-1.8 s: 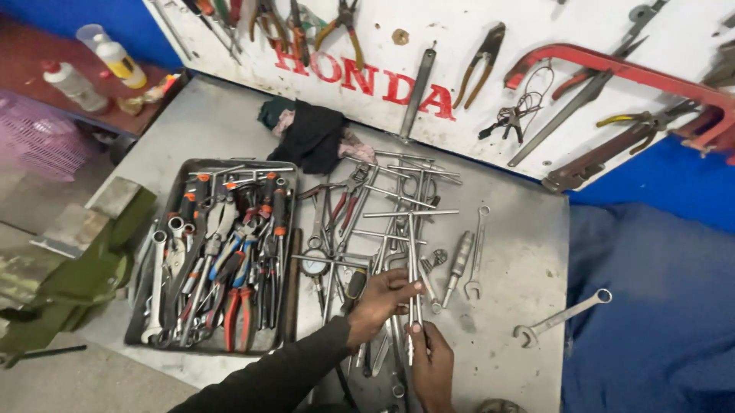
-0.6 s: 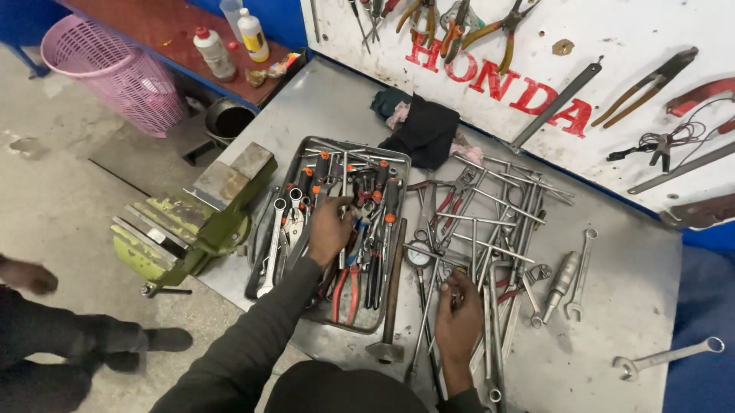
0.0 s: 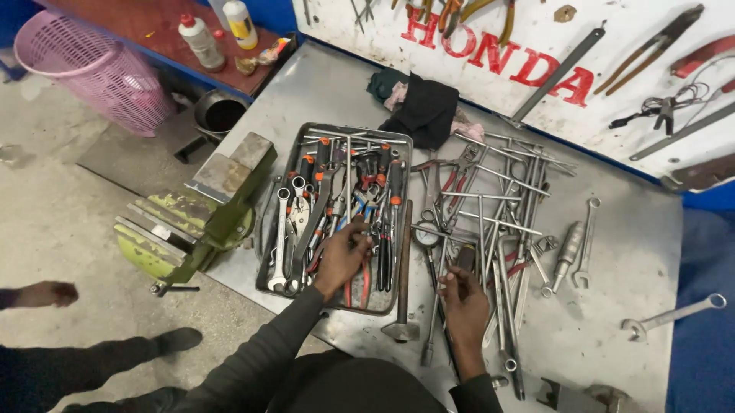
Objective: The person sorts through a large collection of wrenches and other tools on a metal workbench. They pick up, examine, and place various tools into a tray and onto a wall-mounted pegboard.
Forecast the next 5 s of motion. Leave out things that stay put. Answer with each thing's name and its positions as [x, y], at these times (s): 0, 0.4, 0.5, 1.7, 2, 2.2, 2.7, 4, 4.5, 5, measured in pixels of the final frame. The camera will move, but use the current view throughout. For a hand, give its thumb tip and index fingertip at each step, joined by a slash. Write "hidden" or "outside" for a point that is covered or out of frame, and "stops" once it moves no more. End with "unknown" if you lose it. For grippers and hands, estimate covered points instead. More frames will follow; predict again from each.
small steel spanner: [540, 266] [540, 266] [540, 266] [540, 266] [540, 266] [540, 267] [524, 279] hidden hidden hidden
left hand: [368, 241]/[369, 229] [419, 253]/[422, 242] [429, 257]/[433, 250] [486, 277]/[488, 274] [492, 263]/[492, 261] [488, 257]/[488, 253] [481, 258]/[481, 254] [467, 250]/[468, 249] [478, 251]/[479, 249] [477, 253]/[476, 250]
right hand: [451, 275]/[449, 270] [496, 309]/[491, 306] [503, 317]/[497, 313] [550, 329]/[549, 326] [562, 304]/[561, 300] [562, 280]/[569, 271] [542, 293]/[545, 292] [532, 242]/[536, 236] [518, 259]/[514, 252] [516, 236]/[522, 234]

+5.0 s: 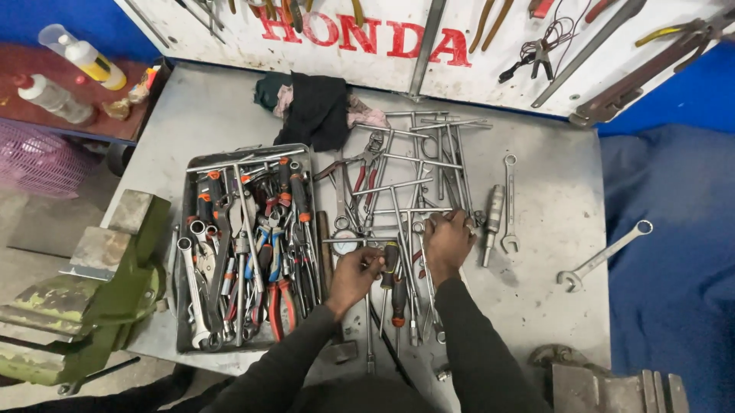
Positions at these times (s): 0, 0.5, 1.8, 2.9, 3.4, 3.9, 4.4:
small steel spanner: hidden hidden [412, 265] [278, 266] [285, 267] [293, 268] [301, 269]
left hand: [379, 260]/[381, 255] [385, 260]/[386, 254] [397, 292]/[393, 284] [208, 296]/[212, 288] [195, 300]/[200, 293] [198, 311]/[207, 297] [257, 296]/[262, 289]
right hand: [427, 224]/[434, 219] [417, 216]/[428, 208] [432, 245]/[433, 243] [264, 274]/[273, 268] [225, 284]/[237, 276] [224, 286]/[225, 280] [349, 302]/[366, 304]

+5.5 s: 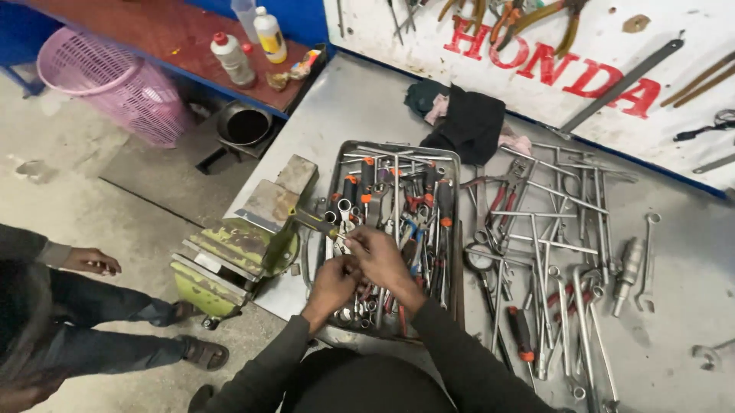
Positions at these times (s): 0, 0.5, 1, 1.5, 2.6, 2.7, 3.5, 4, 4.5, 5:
steel T-handle socket wrench: [544, 281] [544, 281] [544, 281] [544, 281] [544, 281] [541, 291] [562, 307] [578, 298] [563, 294] [566, 294]
black and yellow screwdriver: [319, 225] [272, 212] hidden hidden hidden hidden hidden hidden hidden hidden
left hand: [359, 274]/[363, 268] [331, 260]/[333, 265] [438, 270]/[437, 267] [492, 321]/[493, 318] [516, 332]/[510, 327] [521, 335]/[513, 331] [609, 347]/[602, 337] [623, 350]/[615, 291] [566, 330]/[562, 316] [549, 324]/[545, 316]
right hand: [347, 241]/[345, 241] [300, 230]/[304, 222] [489, 288]/[492, 285] [534, 345]/[548, 341] [548, 361]/[564, 352] [557, 366]/[565, 352] [585, 353]/[561, 353] [598, 354]/[575, 361] [586, 348]/[562, 354] [587, 346]/[563, 355]

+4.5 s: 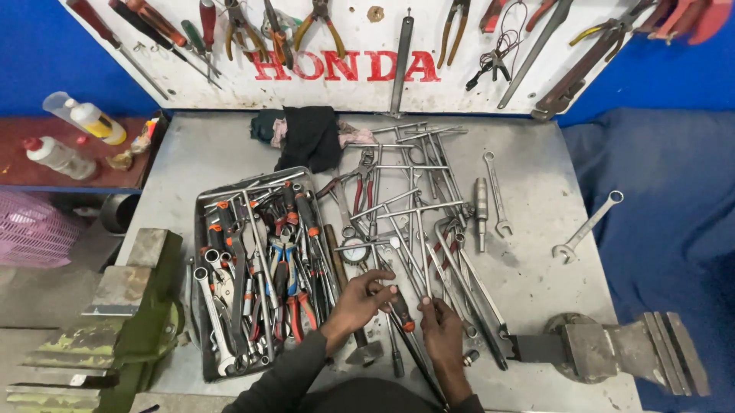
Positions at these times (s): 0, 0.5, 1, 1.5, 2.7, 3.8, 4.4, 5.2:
steel T-handle socket wrench: [423, 255] [425, 254] [426, 254] [423, 255] [353, 249] [301, 225] stops
left hand: [395, 291]/[396, 279] [388, 290]/[389, 284] [388, 290]/[390, 286] [387, 291]/[389, 287] [345, 298]/[348, 293] [357, 285]/[361, 281] [398, 276]/[401, 273] [400, 277]/[399, 274]
right hand: [427, 297]/[416, 310] [428, 295]/[418, 311] [428, 295]/[418, 306] [426, 297]/[417, 314] [359, 291]/[358, 310] [406, 280]/[406, 278] [467, 273]/[473, 270] [491, 247]/[491, 243]

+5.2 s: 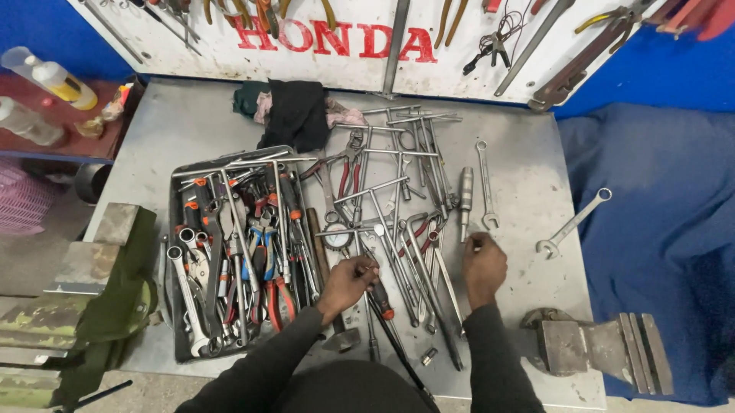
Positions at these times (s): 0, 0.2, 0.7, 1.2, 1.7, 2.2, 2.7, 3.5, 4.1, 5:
steel combination wrench: [485, 185] [487, 181] [490, 209] [542, 216] [499, 218] [358, 240] [350, 246] [347, 251] stops
large steel combination wrench: [574, 223] [574, 223] [574, 223] [580, 218] [509, 218] [365, 235] [358, 240] [355, 244] stops
left hand: [378, 270]/[378, 266] [379, 269]/[380, 266] [386, 271]/[388, 267] [392, 273]/[394, 270] [392, 274]/[392, 272] [381, 255]/[371, 252] [372, 262]/[352, 260] [368, 262]/[360, 265] [368, 268]/[373, 276] [365, 269]/[349, 268]
right hand: [473, 243]/[473, 238] [483, 225]/[493, 216] [491, 239]/[503, 246] [541, 236]/[552, 236] [491, 237]/[499, 243] [366, 287]/[368, 279] [361, 292]/[363, 283] [361, 297]/[362, 289] [359, 299]/[363, 297] [358, 303]/[362, 291]

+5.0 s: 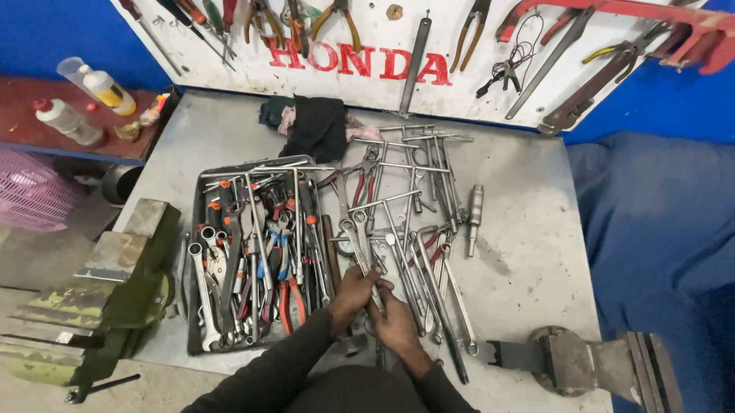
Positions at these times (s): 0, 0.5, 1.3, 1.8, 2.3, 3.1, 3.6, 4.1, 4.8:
steel combination wrench: [358, 255] [359, 254] [355, 251] [353, 254] [338, 243] [315, 242] [331, 241] [341, 249] [360, 247]
large steel combination wrench: [366, 249] [367, 248] [363, 249] [361, 251] [343, 235] [317, 241] [333, 241] [345, 244] [404, 250]
left hand: [378, 266]/[362, 267] [377, 267]/[360, 268] [376, 268]/[356, 269] [376, 268]/[355, 268] [354, 254]/[362, 262] [321, 265]/[319, 257] [342, 258]/[338, 254] [350, 267]/[342, 264] [361, 261]/[364, 261]
right hand: [370, 300]/[373, 290] [365, 298]/[372, 285] [361, 300]/[368, 291] [363, 303]/[369, 299] [350, 281]/[348, 270] [320, 281]/[323, 274] [334, 275]/[330, 272] [334, 282]/[336, 279] [399, 274]/[397, 280]

